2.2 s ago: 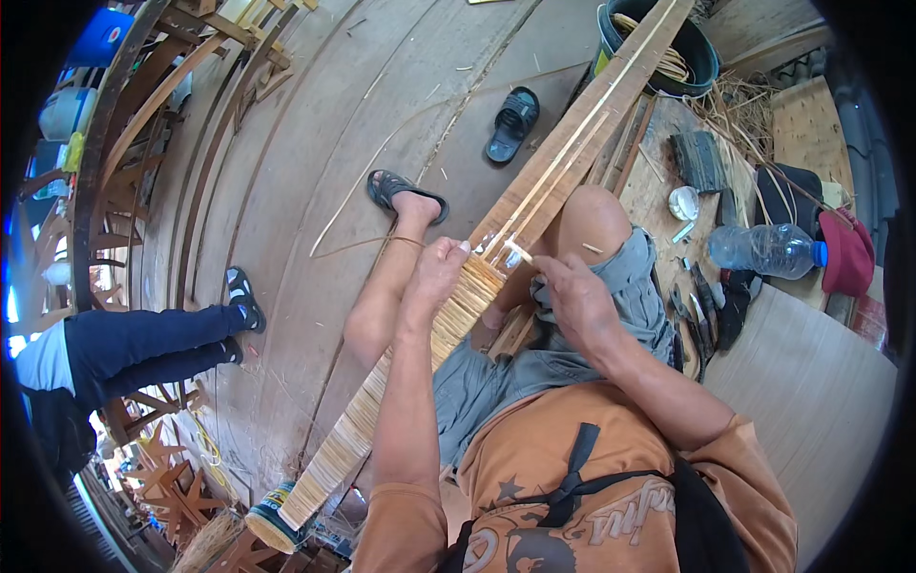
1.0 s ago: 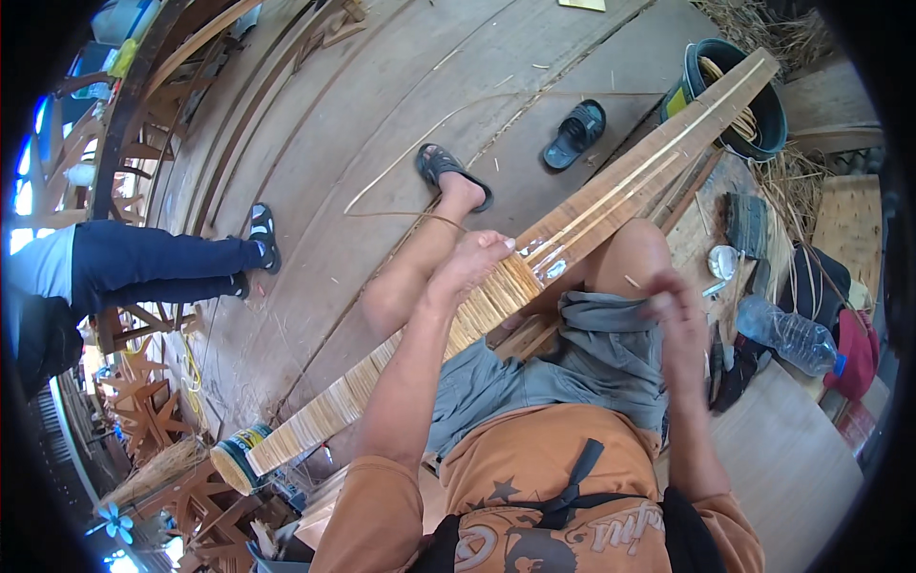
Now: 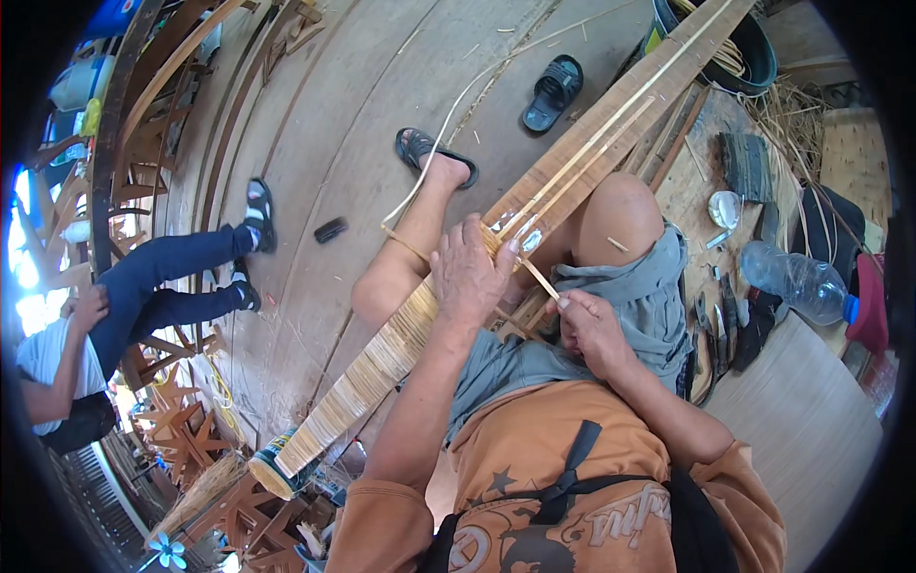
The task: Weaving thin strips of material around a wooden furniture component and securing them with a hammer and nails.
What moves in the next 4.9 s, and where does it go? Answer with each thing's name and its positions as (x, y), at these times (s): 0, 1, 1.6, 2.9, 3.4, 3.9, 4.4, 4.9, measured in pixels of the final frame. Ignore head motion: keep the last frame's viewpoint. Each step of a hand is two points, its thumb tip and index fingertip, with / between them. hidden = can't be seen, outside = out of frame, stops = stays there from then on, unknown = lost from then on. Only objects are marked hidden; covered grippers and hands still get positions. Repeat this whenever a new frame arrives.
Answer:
long wooden board partly wrapped in rattan: (501, 246) (504, 241) (511, 219) (507, 240) (510, 233) (510, 236) (505, 249) (506, 249)
long thin rattan strip: (394, 222) (431, 220) (517, 154) hidden hidden (449, 62) (545, 128) (533, 269)
left hand: (511, 245)/(473, 217) (512, 244)/(477, 207) (477, 253)/(473, 242) (486, 210)/(485, 205) (493, 202)/(492, 206) (502, 203)/(489, 200) (492, 213)/(494, 230) (489, 213)/(488, 202)
right hand: (560, 300)/(549, 315) (588, 349)/(577, 362) (426, 194)/(437, 222) unknown

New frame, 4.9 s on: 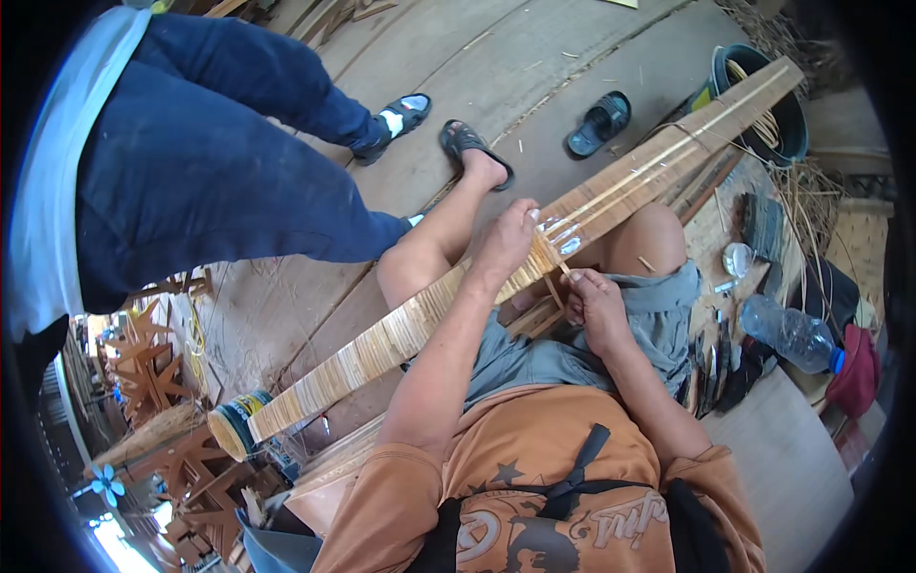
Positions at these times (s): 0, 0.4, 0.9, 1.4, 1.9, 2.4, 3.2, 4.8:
long wooden board partly wrapped in rattan: (540, 249) (543, 248) (545, 245) (546, 242) (534, 238) (565, 239) (555, 240) (549, 236)
long thin rattan strip: (564, 272) (571, 274) (578, 278) (615, 258) (589, 238) (671, 249) (651, 420) (748, 212)
left hand: (534, 212)/(532, 203) (533, 215)/(529, 213) (532, 213)/(525, 205) (568, 224)/(550, 208) (556, 199)/(555, 202) (585, 207)/(577, 206) (551, 209)/(547, 208) (541, 202)/(531, 201)
right hand: (572, 272)/(564, 282) (580, 281)/(573, 294) (586, 296)/(577, 306) (581, 164)/(574, 176) (679, 256)/(629, 183) (778, 336)/(781, 281) (672, 565)/(697, 552) (808, 79)/(811, 36)

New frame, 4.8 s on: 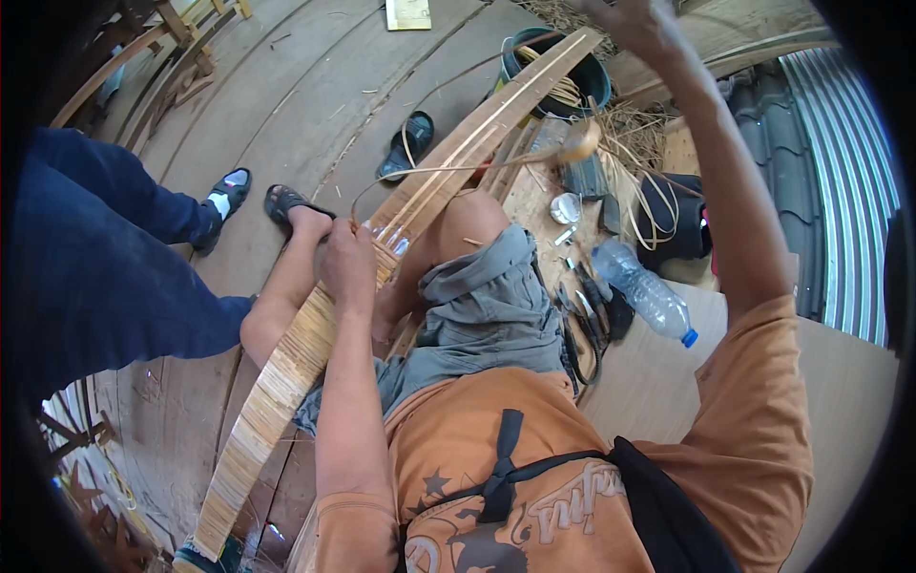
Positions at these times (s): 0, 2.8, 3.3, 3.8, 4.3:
long wooden board partly wrapped in rattan: (378, 255) (372, 262) (373, 273) (375, 270) (380, 278)
long thin rattan strip: (551, 155) (212, 111) (243, 154) (252, 157) (279, 232)
left hand: (361, 226)/(352, 229) (353, 232)/(344, 238) (358, 238)/(348, 251) (356, 234)/(342, 234) (364, 241)/(365, 250)
right hand: (578, 19)/outside outside (422, 240)/(415, 243) (399, 305)/(394, 304) (393, 294)/(380, 277)

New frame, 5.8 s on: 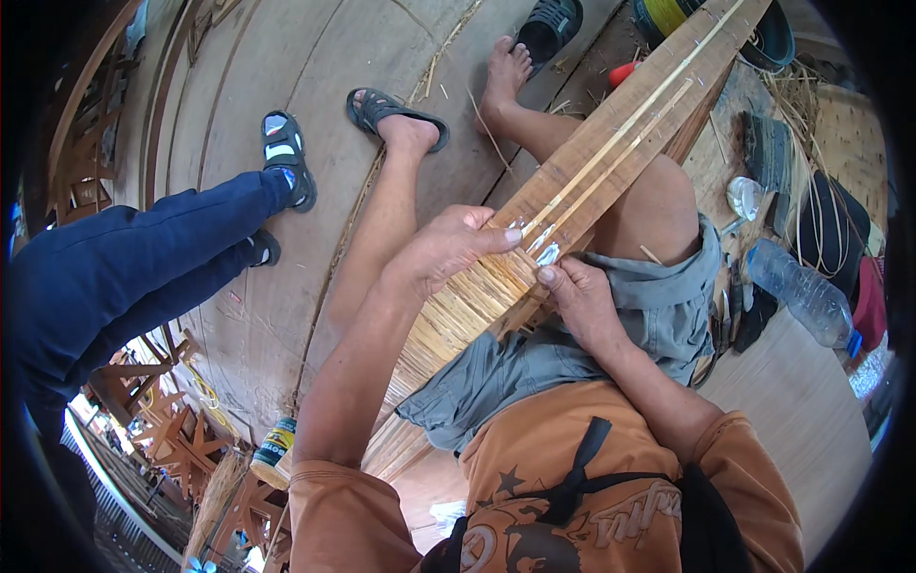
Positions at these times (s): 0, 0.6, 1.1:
long thin rattan strip: (490, 136) (507, 124) (466, 180)
left hand: (521, 240)/(523, 237) (515, 239)/(488, 200) (497, 211)/(503, 202)
right hand: (539, 269)/(540, 288) (606, 332)/(592, 351) (506, 240)/(510, 251)

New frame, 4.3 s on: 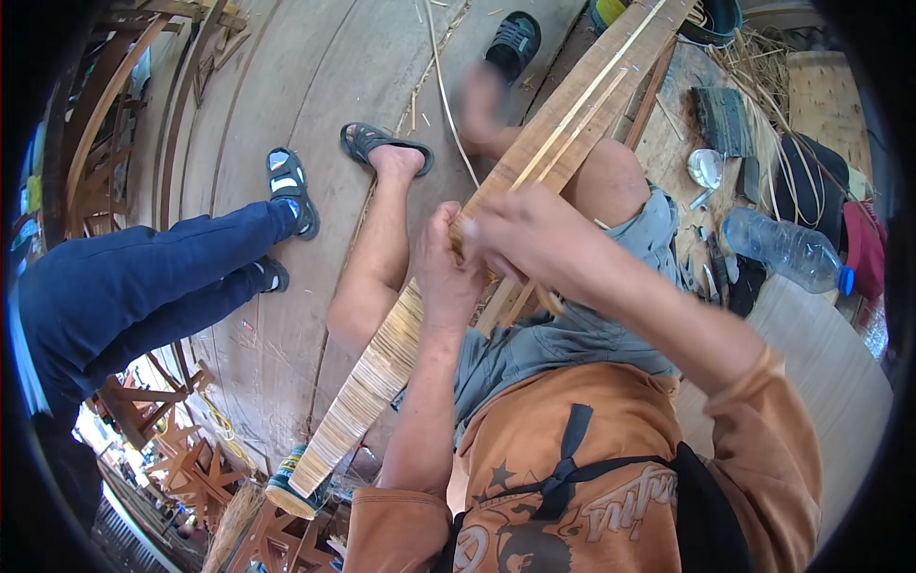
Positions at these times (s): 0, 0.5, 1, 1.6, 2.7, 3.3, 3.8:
long wooden board partly wrapped in rattan: (469, 233) (496, 231) (502, 229) (501, 234) (492, 247) (498, 236) (521, 220)
long thin rattan strip: (458, 140) (524, 267) (746, 248) (396, 127) (525, 252) (575, 276) (700, 145)
left hand: (465, 230)/(452, 209) (472, 206)/(468, 197) (474, 191)/(472, 192) (478, 198)/(471, 207) (473, 214)/(465, 198) (508, 237)/(487, 196) (501, 219)/(493, 196)
right hand: (466, 227)/(490, 254) (422, 181)/(436, 197) (474, 59)/(498, 60) (537, 278)/(528, 266) (536, 265)/(535, 277) (521, 229)/(530, 222) (593, 29)/(594, 34)

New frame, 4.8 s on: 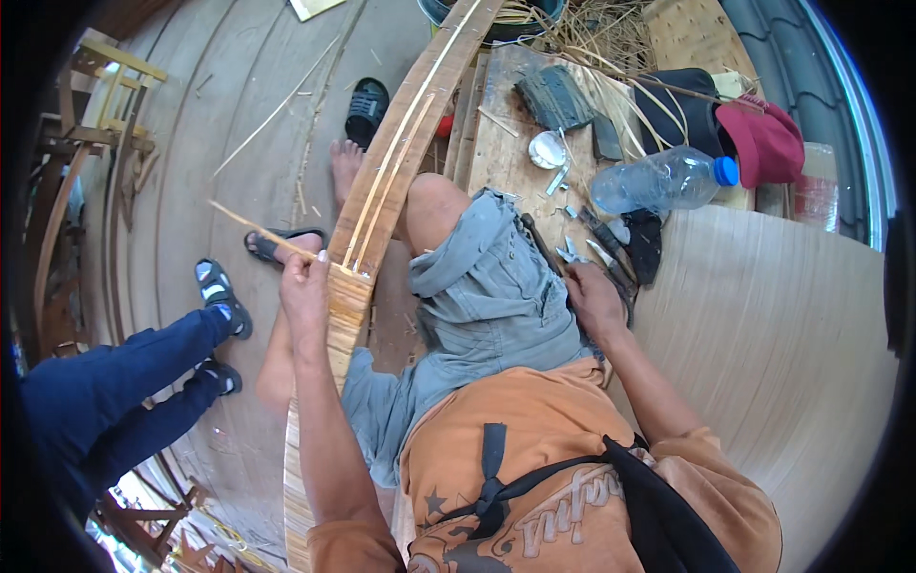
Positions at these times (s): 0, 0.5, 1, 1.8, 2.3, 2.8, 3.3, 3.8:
long wooden board partly wrapped in rattan: (348, 282) (354, 273) (359, 264) (359, 274) (364, 289) (366, 290) (372, 292) (366, 304)
long thin rattan strip: (213, 201) (201, 199) (174, 197) (194, 206) (228, 224) (258, 232) (330, 213) (342, 249)
hammer with dark handle: (561, 269) (585, 256) (494, 294) (461, 298) (603, 280) (586, 284) stops
left hand: (326, 252)/(327, 256) (326, 248)/(320, 257) (327, 238)/(322, 249) (327, 247)/(325, 262) (329, 261)/(332, 279) (339, 262)/(340, 276) (338, 266)/(351, 283) (354, 273)/(361, 284)
right hand: (572, 277)/(576, 266) (579, 240)/(570, 216) (466, 300)/(466, 298) (470, 312)/(466, 293) (604, 293)/(606, 273) (416, 318)/(409, 309) (388, 284)/(386, 282) (380, 298)/(392, 312)

